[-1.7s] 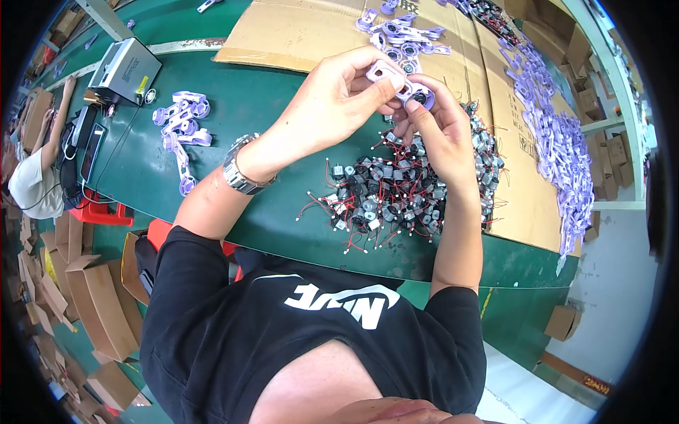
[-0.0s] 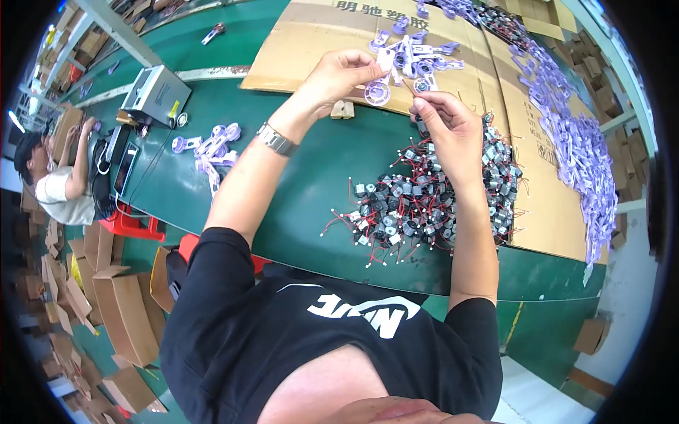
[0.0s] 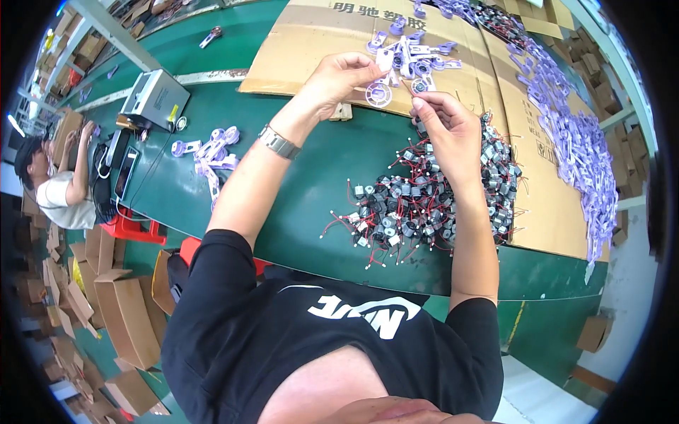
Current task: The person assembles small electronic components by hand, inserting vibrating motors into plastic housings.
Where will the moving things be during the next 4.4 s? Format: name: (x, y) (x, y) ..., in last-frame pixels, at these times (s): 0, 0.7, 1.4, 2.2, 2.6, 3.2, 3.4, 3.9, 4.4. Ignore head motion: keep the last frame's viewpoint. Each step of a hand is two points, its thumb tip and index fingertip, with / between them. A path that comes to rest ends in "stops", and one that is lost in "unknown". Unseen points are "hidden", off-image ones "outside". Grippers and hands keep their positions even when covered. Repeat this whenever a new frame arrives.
purple plastic housing: (382, 79) (398, 92) (393, 83) (390, 85) (395, 88) (392, 80) (395, 84) (407, 95) (410, 97)
small motor with red wires: (422, 125) (422, 119) (422, 114) (418, 104) (412, 107) (409, 94) (410, 100) (419, 116) (423, 112)
left hand: (381, 69)/(380, 75) (400, 84)/(395, 90) (394, 78)/(392, 76) (395, 79)/(387, 83) (408, 89)/(398, 94) (391, 77)/(393, 73) (400, 83)/(397, 77) (411, 100)/(412, 93) (415, 101)/(412, 98)
right hand: (415, 102)/(413, 98) (417, 109)/(418, 108) (406, 121)/(421, 93) (416, 114)/(422, 95) (411, 116)/(414, 98) (407, 106)/(412, 89) (414, 108)/(415, 93) stops

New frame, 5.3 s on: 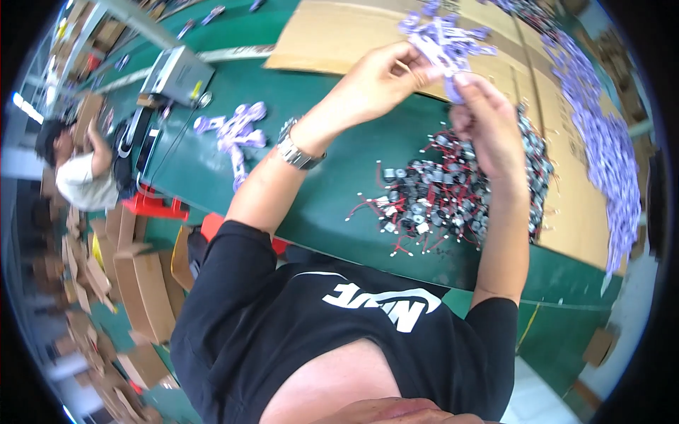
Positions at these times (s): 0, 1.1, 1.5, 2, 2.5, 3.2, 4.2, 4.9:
purple plastic housing: hidden (342, 71) (410, 73) (402, 73) (419, 93) (423, 104) (422, 109) (421, 102)
small motor with red wires: hidden hidden hidden hidden (463, 121) hidden (457, 127) (439, 119)
left hand: (430, 81)/(418, 74) (344, 85)/(337, 67) (408, 84)/(410, 64) (400, 84)/(400, 63) (416, 102)/(422, 83) (417, 108)/(427, 92) (420, 118)/(428, 100) (422, 113)/(426, 91)
right hand: (460, 78)/(447, 80) (437, 146)/(434, 143) (443, 151)/(439, 144) (442, 98)/(437, 99) (439, 100)/(439, 92) (439, 112)/(437, 105) (438, 114)/(438, 102) (443, 112)/(441, 99)

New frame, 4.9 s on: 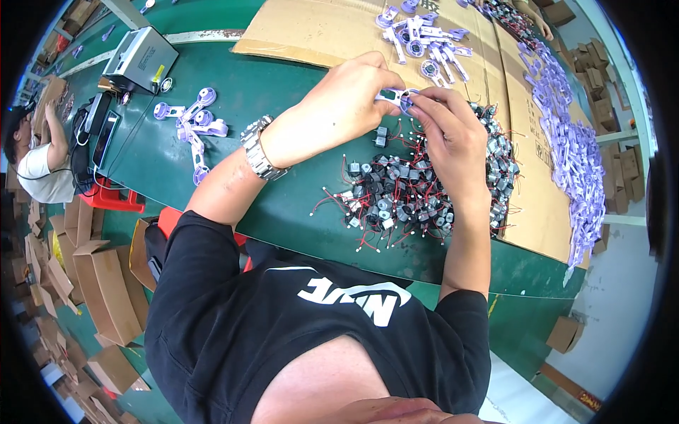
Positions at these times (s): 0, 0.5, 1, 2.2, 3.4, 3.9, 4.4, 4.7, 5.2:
purple plastic housing: (396, 99) (390, 111) (394, 126) (413, 114) (412, 121) (415, 118) (411, 114) (406, 99) hidden
small motor with red wires: (412, 117) (399, 111) (401, 115) (417, 114) (414, 124) (418, 118) (413, 114) hidden hidden
left hand: (395, 110)/(402, 88) (388, 118)/(389, 98) (385, 134)/(386, 115) (386, 111)/(415, 98) (389, 122)/(405, 110) (389, 116)/(411, 103) (384, 111)/(409, 97) (391, 101)/(402, 78) (194, 82)/(197, 75)
right hand: (418, 110)/(417, 98) (414, 120)/(406, 96) (409, 126)/(404, 106) (418, 116)/(404, 97) (407, 124)/(407, 110) (421, 111)/(404, 100) (420, 105)/(399, 101) (409, 89)/(402, 98) (365, 135)/(389, 128)

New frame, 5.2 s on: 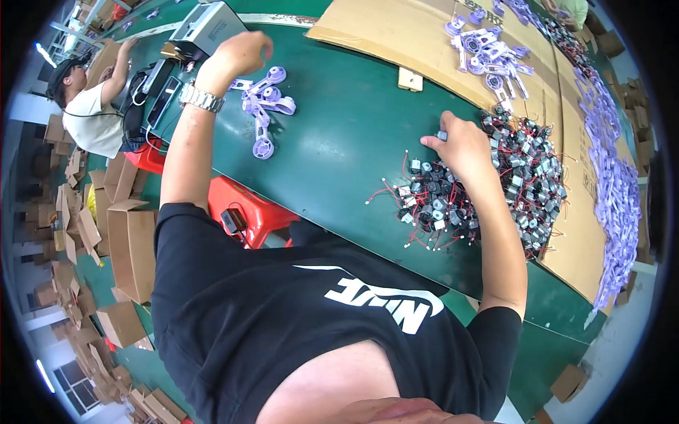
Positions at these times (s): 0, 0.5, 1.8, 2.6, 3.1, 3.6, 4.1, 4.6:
purple plastic housing: (267, 81) (274, 75) (447, 80) (464, 91) (468, 92) (466, 96) (470, 103) (469, 104)
small motor with red wires: (442, 136) (459, 116) (482, 124) hidden hidden hidden hidden hidden
left hand: (263, 60)/(267, 54) (267, 78)/(264, 71) (434, 80)/(436, 79) (447, 98)/(458, 88) (456, 105)/(461, 91) (456, 108)/(462, 96) (454, 113)/(464, 100) (451, 113)/(462, 100)
right hand: (426, 136)/(449, 133) (456, 115)/(452, 105) (456, 113)/(462, 110) (474, 106)/(472, 98) (473, 110)/(474, 102) (474, 115)/(476, 108) (474, 121)/(478, 114) (472, 126)/(474, 114)

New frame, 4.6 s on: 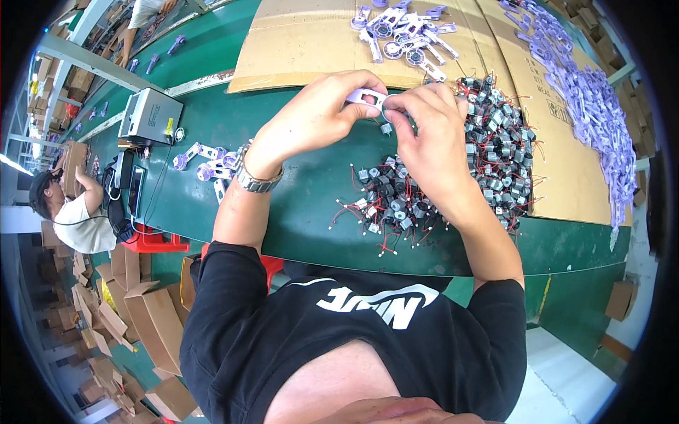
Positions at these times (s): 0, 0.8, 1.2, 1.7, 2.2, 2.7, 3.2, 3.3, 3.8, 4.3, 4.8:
purple plastic housing: (375, 101) (383, 104) (365, 75) (362, 68) (367, 74) (378, 84) (386, 89) (388, 93) (393, 101) (390, 92) (383, 83)
small motor with red wires: hidden hidden (382, 117) (381, 110) (404, 95) (401, 88) (409, 90) (411, 98) (414, 107) (411, 97) hidden
left hand: (373, 113)/(379, 94) (380, 114)/(385, 94) (367, 79)/(371, 65) (362, 71)/(366, 54) (371, 82)/(366, 63) (376, 84)/(375, 74) (381, 92)/(382, 82) (385, 96)/(386, 84) (389, 104)/(390, 95) (386, 89)/(386, 83) (375, 85)/(354, 62)
right hand: (397, 116)/(393, 105) (399, 111)/(401, 96) (405, 94)/(428, 66) (358, 126)/(382, 88) (396, 103)/(398, 76) (399, 103)/(405, 82) (403, 105)/(405, 77) (403, 106)/(395, 76) (405, 108)/(395, 94) (404, 102)/(395, 89) (402, 80)/(401, 90)

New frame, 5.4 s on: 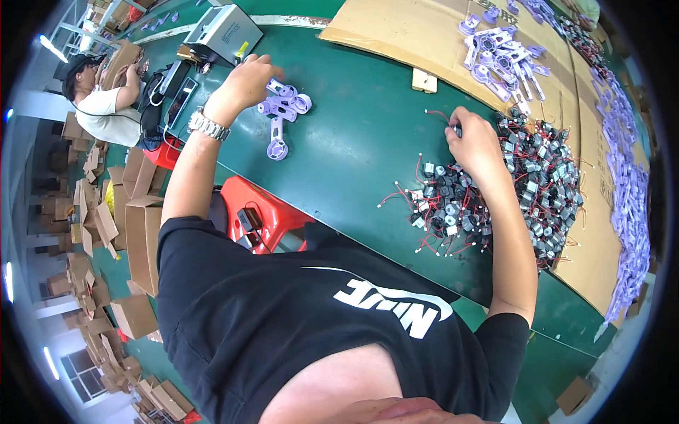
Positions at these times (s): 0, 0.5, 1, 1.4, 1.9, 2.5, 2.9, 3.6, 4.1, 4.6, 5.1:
purple plastic housing: (279, 88) (365, 60) (513, 84) (509, 82) (507, 96) (504, 103) (509, 105) (510, 113) (514, 103) (499, 92) (495, 95)
small motor with red wires: (455, 129) hidden hidden hidden hidden hidden (521, 143) (515, 155) (518, 127) (510, 119) (510, 115)
left hand: (262, 88)/(280, 78) (349, 65)/(356, 51) (494, 63)/(493, 74) (489, 60)/(491, 76) (491, 69)/(489, 89) (494, 84)/(486, 101) (493, 86)/(485, 102) (497, 100)/(486, 110) (495, 92)/(493, 99) (489, 88)/(478, 84) (496, 93)/(480, 88)
right hand: (450, 129)/(457, 124) (466, 106)/(463, 101) (529, 108)/(533, 100) (524, 111)/(527, 103) (512, 127)/(514, 117) (505, 131)/(509, 118) (504, 123)/(509, 112) (507, 133)/(508, 124) (505, 132)/(520, 112) (503, 131)/(513, 110) (509, 126)/(517, 108)

